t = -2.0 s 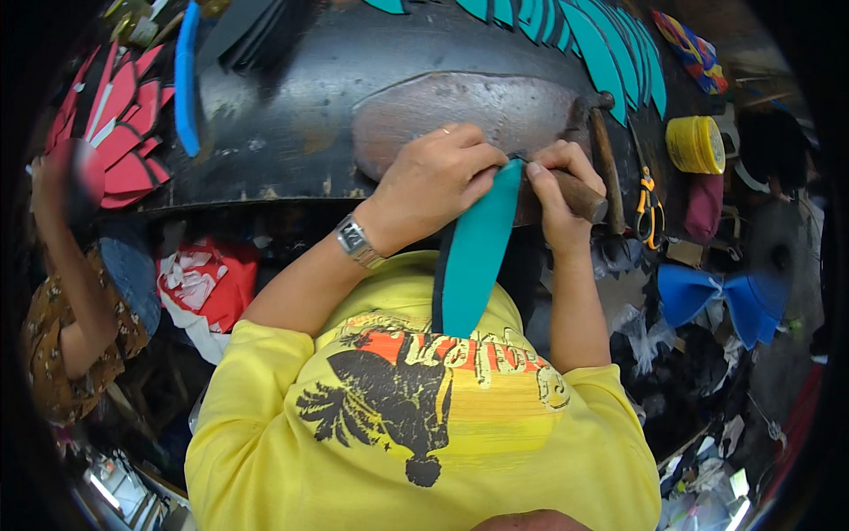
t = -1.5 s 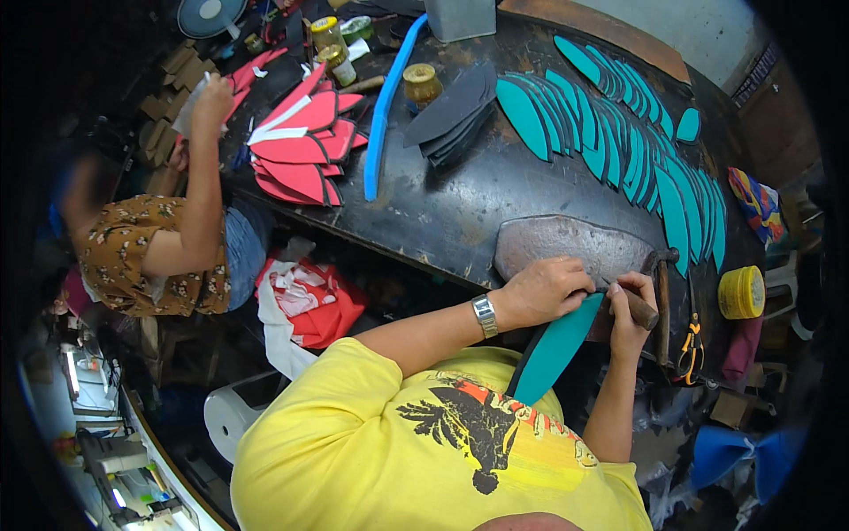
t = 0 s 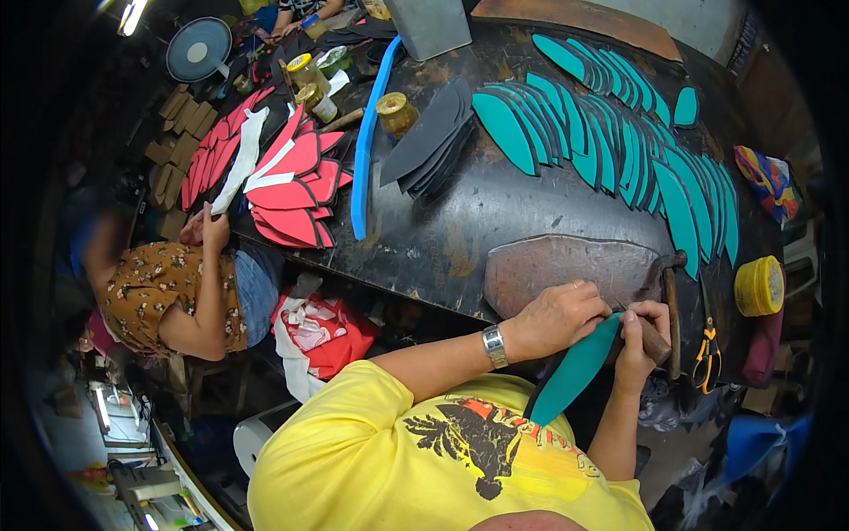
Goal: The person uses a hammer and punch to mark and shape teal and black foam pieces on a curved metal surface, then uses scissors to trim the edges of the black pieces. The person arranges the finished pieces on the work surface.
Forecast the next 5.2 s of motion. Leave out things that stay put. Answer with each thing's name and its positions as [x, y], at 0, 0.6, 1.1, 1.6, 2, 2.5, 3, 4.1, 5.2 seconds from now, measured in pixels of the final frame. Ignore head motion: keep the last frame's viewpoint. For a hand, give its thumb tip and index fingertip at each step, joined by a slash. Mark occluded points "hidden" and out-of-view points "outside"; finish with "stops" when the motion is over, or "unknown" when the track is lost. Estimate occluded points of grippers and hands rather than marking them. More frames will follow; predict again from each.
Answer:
wooden-handled awl: [649, 336] [646, 324] [639, 343] [653, 347] [644, 352] stops
right hand: [627, 315]/[632, 315] [627, 304]/[633, 297] [622, 321]/[628, 317] [631, 318]/[638, 317] [622, 323]/[630, 324] [624, 329]/[632, 330] [619, 327]/[627, 328] stops

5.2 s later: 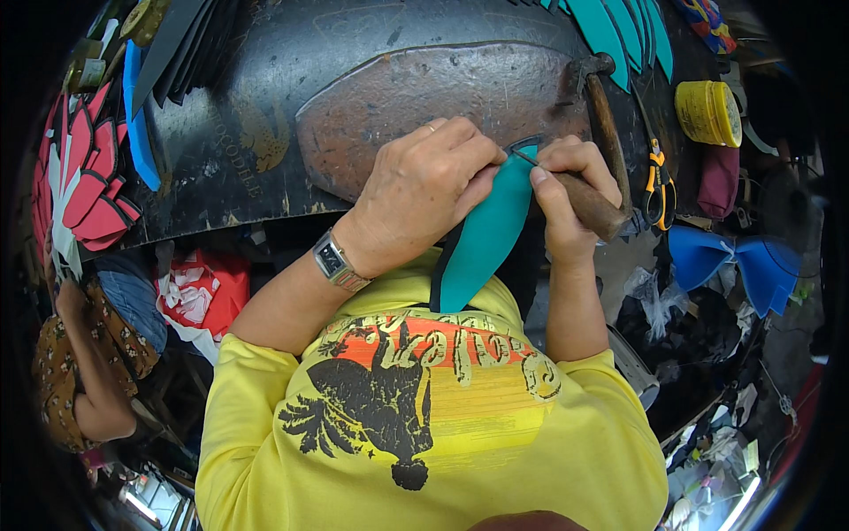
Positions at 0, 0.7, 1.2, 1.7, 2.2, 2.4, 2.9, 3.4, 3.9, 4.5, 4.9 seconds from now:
wooden-handled awl: [581, 200] [582, 203] [579, 206] [576, 204] [584, 200] [579, 204] [576, 206] [568, 208] [577, 210] [567, 213] [577, 207]
right hand: [535, 172]/[545, 171] [533, 174]/[545, 172] [528, 173]/[541, 173] [530, 171]/[544, 171] [533, 172]/[545, 168] [526, 174]/[538, 173] [525, 179]/[536, 174] [518, 181]/[529, 179] [524, 183]/[535, 178] [516, 185]/[527, 181] [523, 185]/[532, 180]

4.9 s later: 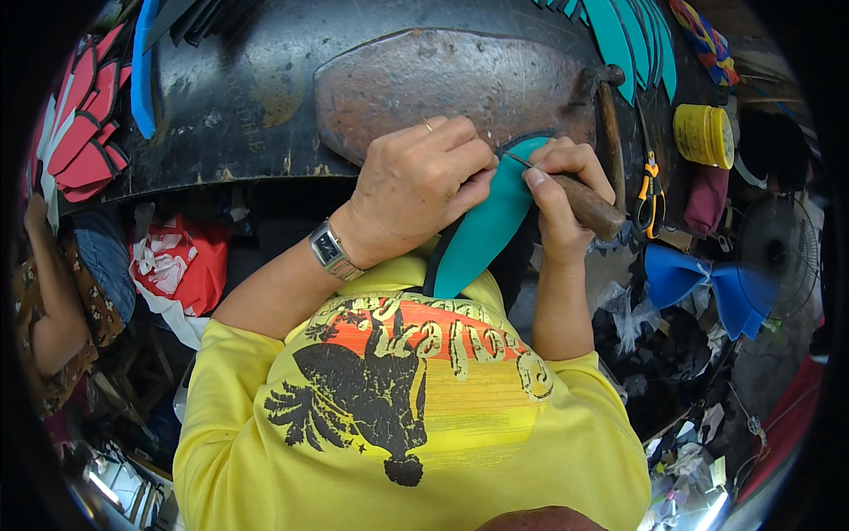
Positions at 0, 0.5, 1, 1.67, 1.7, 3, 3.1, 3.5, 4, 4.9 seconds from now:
teal and black foam piece: [486, 218] [486, 219] [485, 219] [488, 227] [488, 225] [513, 134] [512, 133] [512, 131] [509, 129] [454, 108]
wooden-handled awl: [580, 200] [565, 207] [573, 204] [571, 198] [575, 196] [626, 200] [658, 223] [633, 226] [633, 206] [575, 221]
hammer: [609, 133] [609, 133] [609, 133] [609, 133] [609, 133] [597, 134] [655, 123] [648, 136] [616, 144] [568, 149]
left hand: [487, 174]/[484, 162] [482, 175]/[481, 162] [475, 184]/[483, 168] [484, 227]/[486, 182] [483, 225]/[488, 179] [500, 206]/[527, 168] [500, 206]/[527, 168] [498, 206]/[528, 167] [484, 201]/[526, 163] [448, 106]/[449, 75]
right hand: [529, 173]/[539, 170] [517, 174]/[530, 173] [522, 177]/[533, 172] [525, 173]/[530, 166] [535, 167]/[539, 156] [598, 173]/[614, 114] [611, 172]/[644, 117] [608, 180]/[642, 129] [603, 182]/[630, 136] [565, 190]/[592, 129]

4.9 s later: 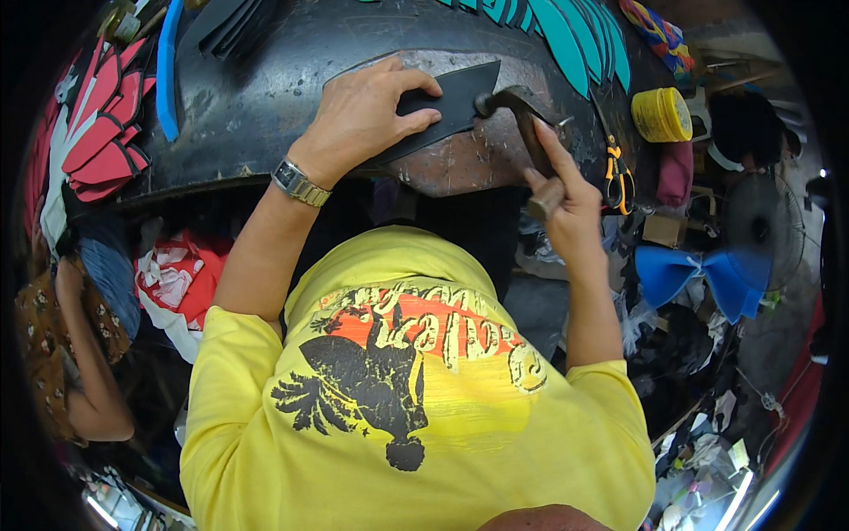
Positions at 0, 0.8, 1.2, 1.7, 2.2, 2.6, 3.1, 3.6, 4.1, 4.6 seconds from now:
teal and black foam piece: [435, 109] [437, 106] [436, 107] [425, 96] outside outside stops
wooden-handled awl: [548, 196] [556, 188] [554, 166] [544, 144] [523, 154] [522, 155] [583, 117] [590, 109] stops
hammer: [532, 135] [543, 121] [542, 102] [547, 99] stops
left hand: [430, 114]/[429, 88] [434, 117]/[430, 92] [433, 117]/[429, 94] [393, 81]/[410, 69] outside [261, 5]/outside [472, 82]/[477, 46] [475, 15]/[473, 10] outside outside
right hand: [537, 174]/[550, 117] [546, 155]/[566, 105] [546, 132]/[564, 81] [547, 125]/[546, 94] [522, 130]/[525, 105] [526, 131]/[538, 105] [584, 137]/[596, 116] [595, 76]/[596, 64] outside outside

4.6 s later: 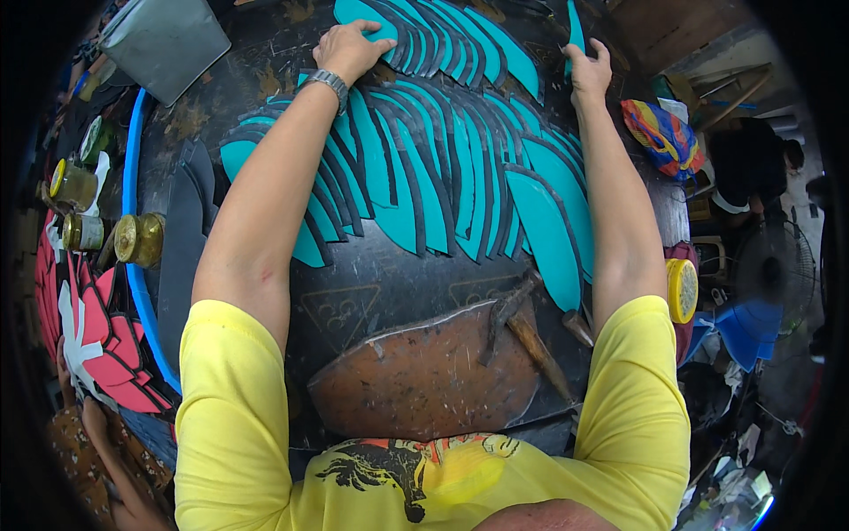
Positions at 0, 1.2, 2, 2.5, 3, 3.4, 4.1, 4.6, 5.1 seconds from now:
stack of teal foam pieces: [444, 40] [495, 30] [747, 232] [630, 389] [616, 390] [644, 388] [664, 375] [670, 372] [650, 365]
long row of teal foam pieces: [418, 173] [418, 173] [437, 149] [426, 155] [458, 121] [482, 140] [490, 117] [485, 102] [476, 93]
left hand: [393, 44]/[376, 27] [490, 135]/[495, 90] [540, 164]/[551, 132] [371, 227]/[332, 157] [425, 162]/[398, 97] [493, 216]/[510, 154] [571, 249]/[595, 214] [593, 235]/[619, 207] [604, 219]/[619, 202]
right hand: [556, 45]/[580, 36] [501, 7]/outside [762, 264]/[746, 204] [623, 434]/[630, 356] [618, 431]/[634, 340] [627, 434]/[653, 352] [637, 432]/[661, 354] [639, 433]/[664, 356] [630, 427]/[655, 344]

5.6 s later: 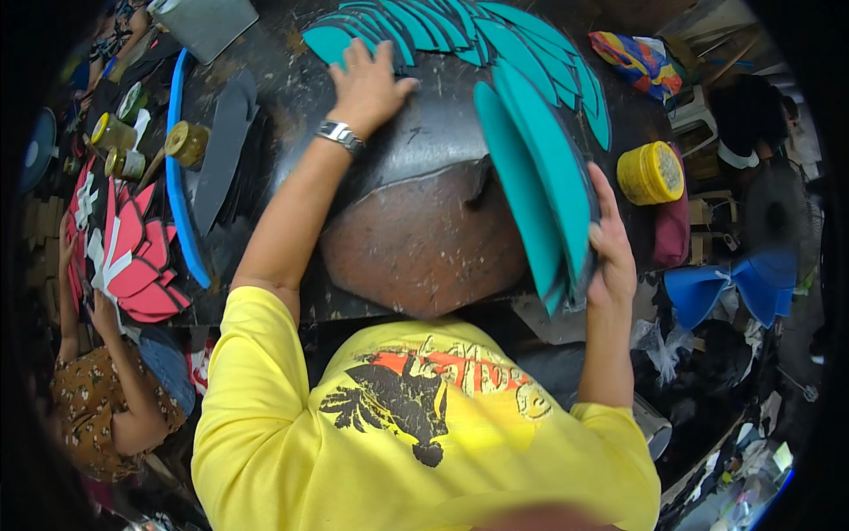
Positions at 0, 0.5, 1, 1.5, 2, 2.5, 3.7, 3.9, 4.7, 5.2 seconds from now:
hammer: [480, 186] [480, 186] [480, 186] [480, 186] [518, 210] [539, 183] stops
orange-handled scissors: [600, 242] [600, 242] [600, 242] [600, 242] [600, 242] [598, 232] [508, 203] [511, 201] [535, 225] [496, 312]
stack of teal foam pieces: [537, 186] [405, 162] [369, 179] [369, 179] [413, 155] [419, 151] stops
long row of teal foam pieces: [464, 37] [478, 39] [476, 68] stops
teal and black foam piece: hidden [381, 137] [346, 163] [346, 163] [375, 149] [387, 140] [393, 119] [393, 118] [380, 201] [383, 275]
left hand: [417, 82]/[395, 44] [325, 45]/[328, 28] [251, 176]/[340, 123] [418, 320]/[436, 221] [401, 179]/[412, 131] [399, 148]/[411, 126] [431, 123]/[438, 110] [430, 124]/[438, 111] [411, 132]/[422, 116] [423, 199]/[430, 196]
right hand: [588, 230]/[586, 167] [444, 149]/[445, 96] [417, 173]/[418, 154] [453, 272]/[456, 268] [526, 233]/[534, 199] [587, 226]/[601, 203] [532, 237]/[542, 216] [526, 235]/[540, 220] [531, 257]/[537, 252] [499, 353]/[506, 332]

